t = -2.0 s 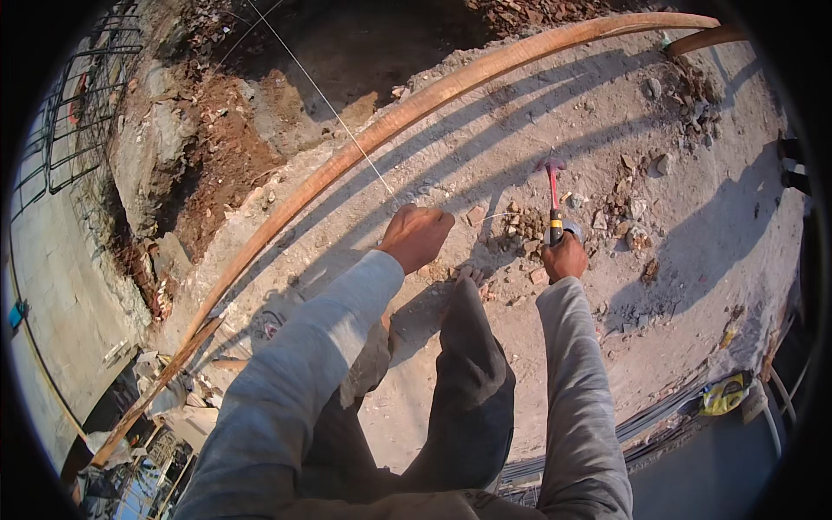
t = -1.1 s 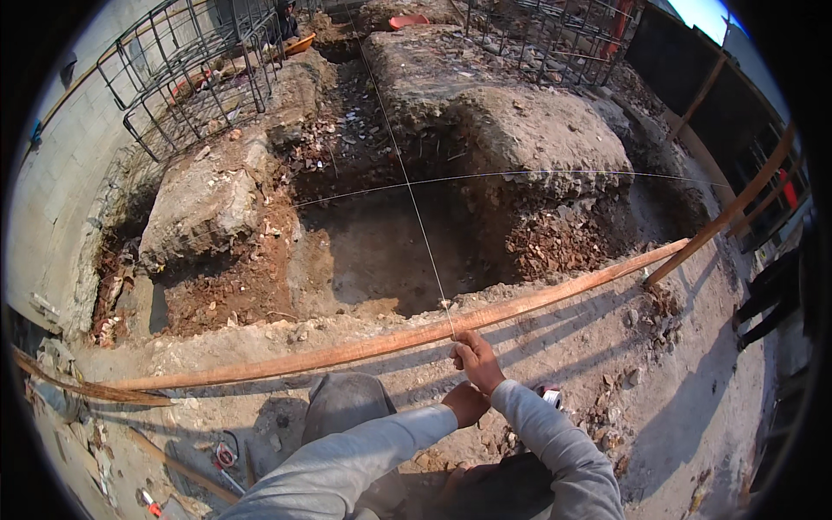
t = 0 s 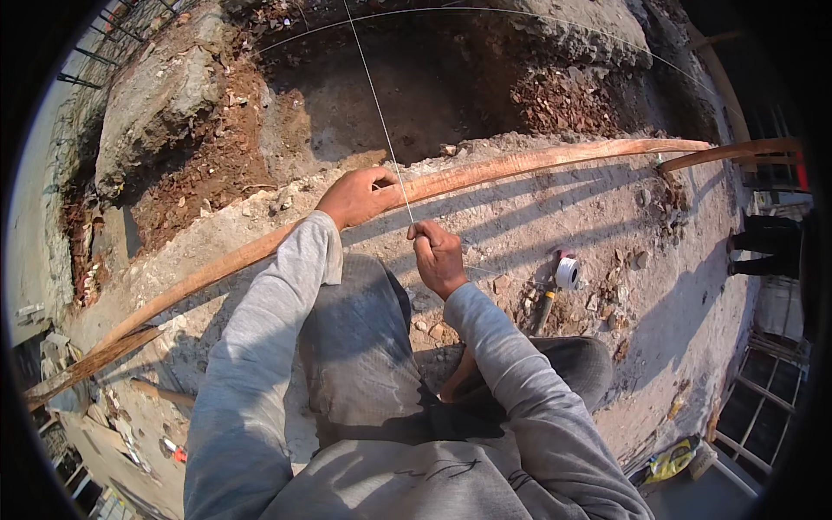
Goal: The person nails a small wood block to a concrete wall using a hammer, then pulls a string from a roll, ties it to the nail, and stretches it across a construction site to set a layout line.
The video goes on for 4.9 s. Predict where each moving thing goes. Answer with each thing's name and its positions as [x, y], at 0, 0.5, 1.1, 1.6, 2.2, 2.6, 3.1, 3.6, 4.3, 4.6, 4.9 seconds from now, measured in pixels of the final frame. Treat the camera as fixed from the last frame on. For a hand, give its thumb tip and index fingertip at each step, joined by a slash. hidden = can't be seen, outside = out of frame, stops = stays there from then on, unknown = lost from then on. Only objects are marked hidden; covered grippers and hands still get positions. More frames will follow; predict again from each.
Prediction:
white string spool: [567, 272] [567, 272] [567, 272] [567, 272] [567, 272] [565, 261] [495, 217] [657, 290] [569, 342] stops
white layout string: [408, 212] [405, 214] [384, 178] [386, 190] [372, 184] [368, 187] [388, 188] [381, 186] [357, 174] [349, 168] [350, 164]
left hand: [401, 194]/[392, 187] [401, 189]/[389, 193] [398, 186]/[387, 191] [388, 173]/[390, 188] [400, 175]/[393, 180] [388, 172]/[385, 174] [396, 162]/[395, 163] [397, 163]/[395, 167] [377, 148]/[376, 153] [373, 144]/[373, 151] [377, 139]/[375, 141]
right hand: [420, 237]/[413, 235] [415, 246]/[407, 245] [409, 212]/[405, 206] [406, 201]/[402, 191] [463, 206]/[475, 199] [548, 270]/[563, 266] [492, 232]/[500, 218] [655, 284]/[653, 294] [538, 301]/[552, 300] [552, 295]/[565, 290] [525, 302]/[540, 300]

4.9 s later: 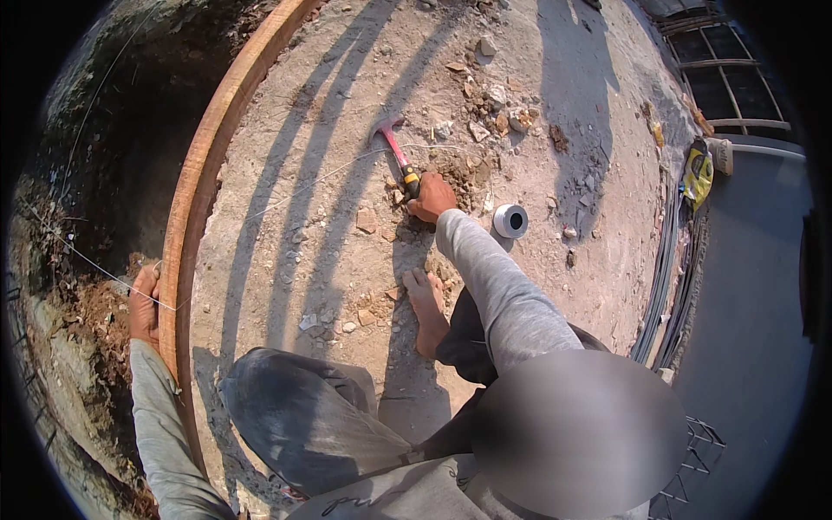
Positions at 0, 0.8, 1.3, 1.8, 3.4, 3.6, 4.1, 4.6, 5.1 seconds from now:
red claw hammer with black and yellow grip: [407, 170] [480, 267] [480, 267] [480, 267] hidden hidden hidden hidden hidden
white layout string: [162, 304] [146, 316] [146, 323] [149, 327] [200, 268] [201, 278] [209, 279] [207, 282] [183, 306]
small flat stone shard: hidden [523, 121] [504, 126] [486, 131] [352, 215] hidden hidden hidden hidden
left hand: [153, 266]/[155, 267] [137, 271]/[148, 270] [137, 276]/[145, 276] [139, 280]/[147, 281] [122, 273]/[123, 290] [117, 285]/[118, 300] [112, 277]/[111, 279] [91, 306]/[89, 301] [79, 314]/[82, 310]
right hand: [414, 202]/[426, 184] [500, 232]/[509, 223] [455, 192]/[453, 186] [481, 136]/[487, 124] [345, 207]/[342, 203] [317, 237]/[314, 218] [307, 162]/[315, 160] [288, 221]/[296, 218] [311, 220]/[317, 221]

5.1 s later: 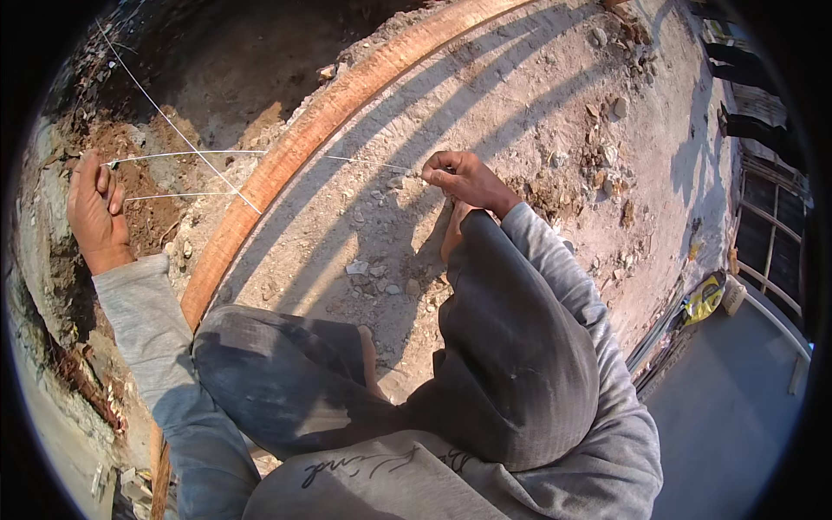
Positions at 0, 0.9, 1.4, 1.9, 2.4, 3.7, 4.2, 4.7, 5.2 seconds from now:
white layout string: [244, 198] [248, 214] [240, 227] [240, 228] [239, 230] [238, 231] [238, 233] [239, 233] [231, 231]
small flat stone shard: hidden [446, 196] [446, 162] [433, 178] [433, 182] [433, 180] [420, 184] [425, 185] [416, 191]
left hand: [93, 154]/[99, 149] [413, 185]/[412, 162] [385, 160]/[388, 163] [384, 154]/[383, 155] [381, 154]/[381, 155] [381, 157]/[380, 158] [385, 156]/[385, 159] [383, 153]/[383, 159] [381, 161]/[380, 166]
right hand: [426, 175]/[426, 177] [430, 179]/[426, 185] [447, 162]/[442, 146] [440, 164]/[441, 158] [441, 181]/[438, 180] [430, 190]/[428, 175] [430, 189]/[422, 188] [429, 175]/[428, 180] [413, 186]/[418, 190]

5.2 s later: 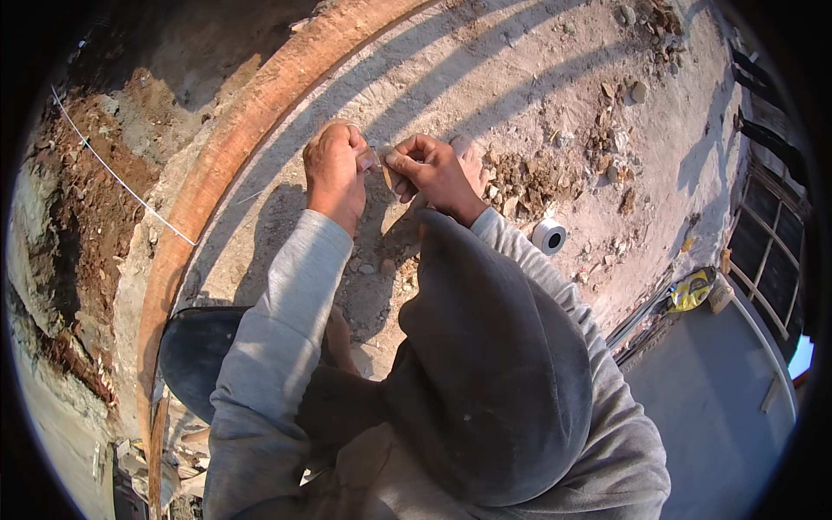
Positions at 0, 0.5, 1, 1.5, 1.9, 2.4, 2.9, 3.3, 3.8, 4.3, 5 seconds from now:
white layout string: [182, 235] [175, 238] [220, 211] [252, 206] [240, 194] [217, 191] [227, 186] [219, 199] [206, 225] [209, 211] [202, 237]
small flat stone shard: [390, 170] [390, 165] [433, 126] [477, 90] stops
left hand: [350, 137]/[347, 145] [324, 122]/[321, 136] [388, 180]/[390, 194] [389, 221]/[393, 203] [309, 252]/[310, 239] [242, 212]/[255, 199] [249, 210]/[256, 199] [238, 219]/[246, 207] [240, 243]/[254, 229] [257, 241]/[273, 237] [167, 234]/[153, 209]
right hand: [388, 163]/[394, 167] [387, 163]/[395, 167] [427, 115]/[413, 114] [295, 248]/[265, 237] [339, 245]/[305, 230] [337, 283]/[328, 275] [324, 265]/[312, 259] [272, 223]/[255, 210] [226, 250]/[222, 236] [233, 240]/[230, 253] [271, 272]/[260, 275]

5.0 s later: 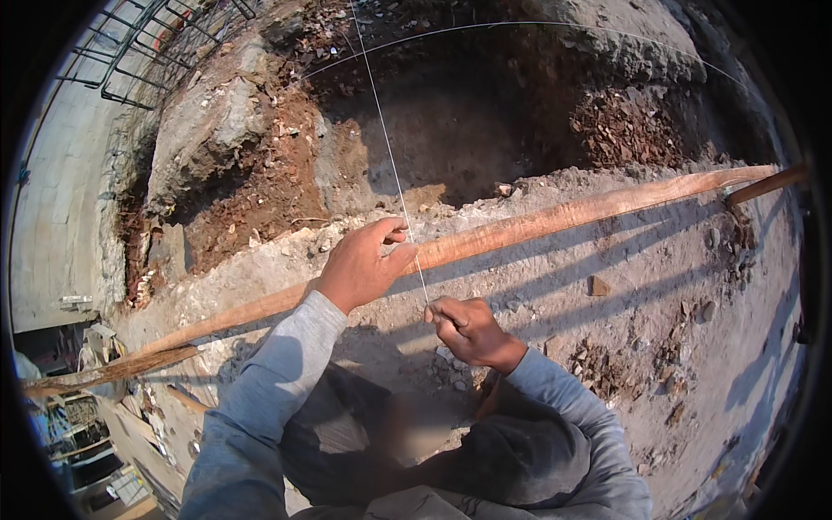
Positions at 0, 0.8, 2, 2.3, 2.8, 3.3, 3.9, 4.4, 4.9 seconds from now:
white layout string: [420, 269] [412, 266] [410, 201] [402, 196] [414, 259] [429, 262] [419, 263] [409, 239] [325, 193]
left hand: [403, 247]/[398, 227] [408, 232]/[409, 245] [388, 198]/[397, 198] [389, 204]/[401, 207] [428, 246]/[441, 251] [494, 370]/[500, 366] [404, 283]/[413, 269] [400, 210]/[405, 219] [242, 135]/[276, 121]
right hand: [442, 323]/[433, 319] [436, 241]/[433, 232] [420, 219]/[420, 203] [426, 144]/[421, 153] [691, 378]/[678, 374] [516, 306]/[510, 291] [432, 251]/[426, 255] [428, 198]/[430, 182] [401, 234]/[397, 223]

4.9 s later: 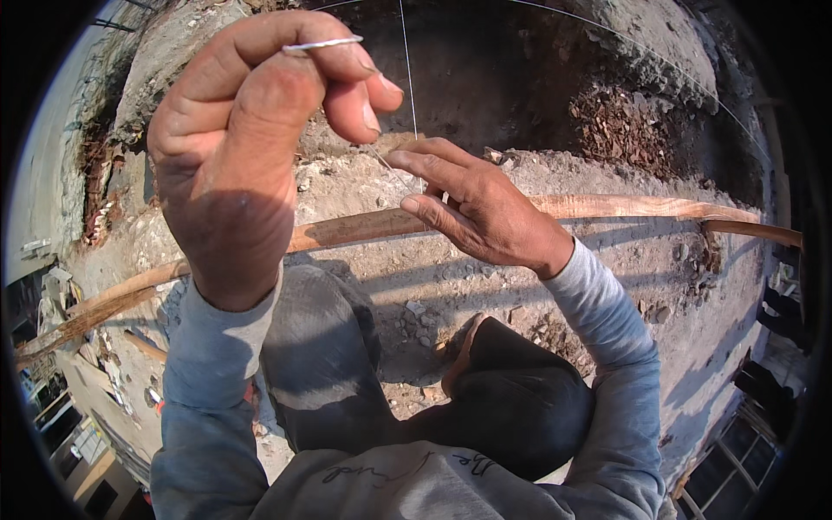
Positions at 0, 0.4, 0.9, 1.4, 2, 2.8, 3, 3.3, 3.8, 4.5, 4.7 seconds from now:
white layout string: [397, 162] [414, 218] [423, 214] [393, 214] [416, 209] [426, 160] [427, 171] [432, 172] [439, 169] [434, 182] [432, 207]
left hand: [294, 63]/[344, 55] [401, 184]/[401, 165] [427, 225]/[413, 200] [413, 175]/[411, 188] [387, 171]/[392, 182] [412, 156]/[418, 165] [415, 158]/[422, 169] [425, 156]/[427, 167] [429, 153]/[431, 161] [435, 156]/[437, 167] [433, 160]/[435, 171]
right hand: [419, 200]/[411, 185] [527, 363]/[541, 364] [489, 303]/[483, 325] [412, 141]/[416, 147] [531, 257]/[526, 266] [445, 146]/[444, 147] [434, 186]/[437, 178] [429, 190]/[442, 185] [436, 178]/[453, 180] [449, 194]/[447, 212] [460, 294]/[464, 306]

